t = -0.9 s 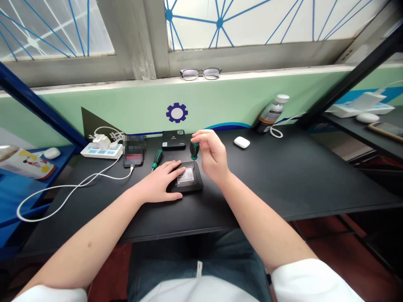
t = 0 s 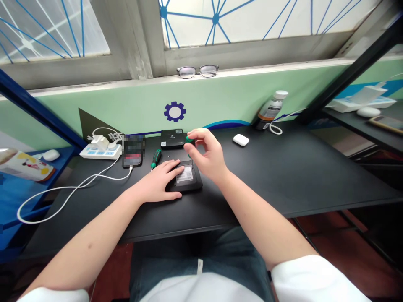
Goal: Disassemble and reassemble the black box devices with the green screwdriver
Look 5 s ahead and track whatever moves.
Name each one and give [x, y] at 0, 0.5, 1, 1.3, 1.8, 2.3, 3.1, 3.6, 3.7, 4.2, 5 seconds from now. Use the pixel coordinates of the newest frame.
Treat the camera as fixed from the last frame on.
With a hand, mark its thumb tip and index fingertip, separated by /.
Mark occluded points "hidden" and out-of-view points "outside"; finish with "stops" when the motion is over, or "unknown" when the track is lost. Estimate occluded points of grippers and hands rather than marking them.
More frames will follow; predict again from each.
green and black screwdriver: [191, 146] [191, 151] [192, 145] [195, 146] [195, 146] [193, 146] [195, 143] [197, 143] [196, 144] [194, 144] [199, 147]
left hand: [179, 195]/[185, 169] [180, 194]/[185, 169] [180, 195]/[185, 169] [179, 195]/[185, 169] [179, 195]/[185, 169] [179, 195]/[185, 169] [179, 194]/[185, 169] [180, 195]/[186, 170] [180, 196]/[187, 170] [180, 196]/[187, 170] [191, 187]/[190, 166]
right hand: [187, 144]/[188, 140] [195, 143]/[184, 140] [189, 145]/[191, 140] [193, 143]/[194, 135] [193, 143]/[193, 136] [187, 146]/[186, 136] [192, 145]/[196, 128] [195, 144]/[198, 128] [195, 144]/[197, 130] [193, 146]/[191, 136] [192, 142]/[194, 134]

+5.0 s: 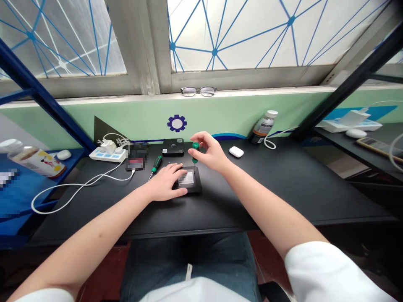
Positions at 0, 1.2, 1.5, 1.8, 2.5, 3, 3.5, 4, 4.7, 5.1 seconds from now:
left hand: [187, 191]/[188, 172] [190, 181]/[192, 172] stops
right hand: [190, 150]/[192, 143] [205, 149]/[195, 148] [194, 157]/[199, 146] [206, 152]/[196, 147] [199, 154]/[200, 145] [200, 154]/[198, 145] [198, 155]/[198, 145] [199, 154]/[201, 144] [201, 155]/[198, 143] [194, 156]/[199, 143]

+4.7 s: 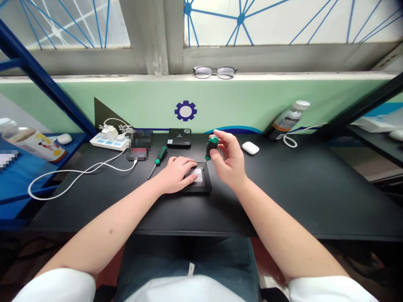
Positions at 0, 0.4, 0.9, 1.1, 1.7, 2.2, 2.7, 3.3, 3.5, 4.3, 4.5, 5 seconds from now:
green and black screwdriver: [210, 150] [212, 148] [214, 147] [215, 147] [210, 151] [212, 148] [216, 146] [218, 147] [217, 145] [218, 149] [216, 149] [227, 155]
green and black screwdriver: [159, 158] [159, 158] [159, 158] [159, 158] [159, 158] [159, 158] [159, 158] hidden hidden [153, 145] [154, 146] [158, 144]
left hand: [196, 175]/[199, 167] [196, 175]/[198, 167] [196, 175]/[198, 167] [196, 175]/[198, 167] [196, 175]/[198, 167] [196, 175]/[199, 168] [196, 175]/[198, 167] [177, 158]/[180, 161] [167, 152]/[172, 152] [154, 139]/[155, 146] [156, 140]/[157, 145] [170, 146]/[161, 144]
right hand: [213, 149]/[211, 135] [205, 150]/[211, 135] [208, 149]/[216, 134] [210, 148]/[219, 133] [211, 150]/[208, 137] [207, 150]/[211, 134] [210, 148]/[219, 133] [215, 146]/[228, 134] [218, 143]/[229, 132] [218, 151]/[214, 145] [217, 153]/[212, 145] [195, 188]/[187, 164]

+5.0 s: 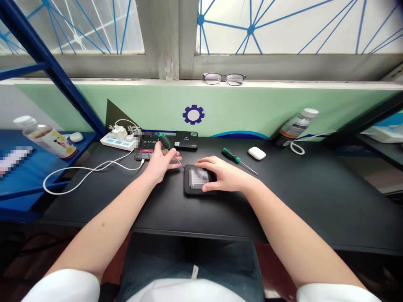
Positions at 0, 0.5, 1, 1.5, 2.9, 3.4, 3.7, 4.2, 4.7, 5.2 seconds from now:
left hand: [178, 148]/[169, 146] [181, 150]/[171, 147] [182, 150]/[172, 146] [186, 152]/[178, 150] [180, 145]/[176, 151] [175, 145]/[173, 151] [179, 147]/[177, 151] [177, 145]/[176, 150] [172, 148]/[174, 152] [176, 148]/[177, 153]
right hand: [202, 190]/[194, 166] [203, 203]/[191, 168] [204, 203]/[191, 168] [202, 201]/[191, 169] [200, 197]/[191, 168] [202, 196]/[192, 167] [201, 196]/[192, 167] [203, 195]/[193, 167] stops

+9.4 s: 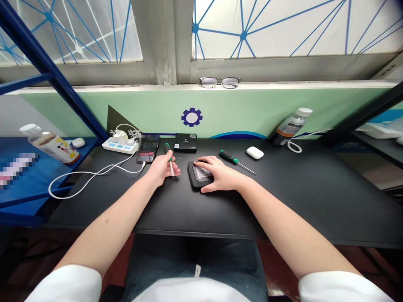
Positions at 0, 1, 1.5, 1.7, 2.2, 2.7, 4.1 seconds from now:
green and black screwdriver: [169, 156] [164, 163] [164, 163] [164, 163] [164, 163] [164, 163] hidden
black box device casing: [201, 174] [202, 173] [197, 173] [197, 174] [196, 175] [194, 176] [186, 172]
black box cover with label: hidden hidden [205, 175] [205, 175] [204, 178] [218, 175] [202, 201]
left hand: [174, 150]/[173, 160] [189, 174]/[185, 158] [199, 191]/[198, 158] [200, 191]/[197, 156] [199, 197]/[195, 155] [192, 191]/[189, 158] [186, 178]/[184, 161]
right hand: [202, 193]/[193, 164] [202, 190]/[192, 162] [202, 193]/[195, 164] [203, 192]/[196, 166] [204, 195]/[198, 167] [233, 180]/[213, 155] [193, 172]/[190, 172]

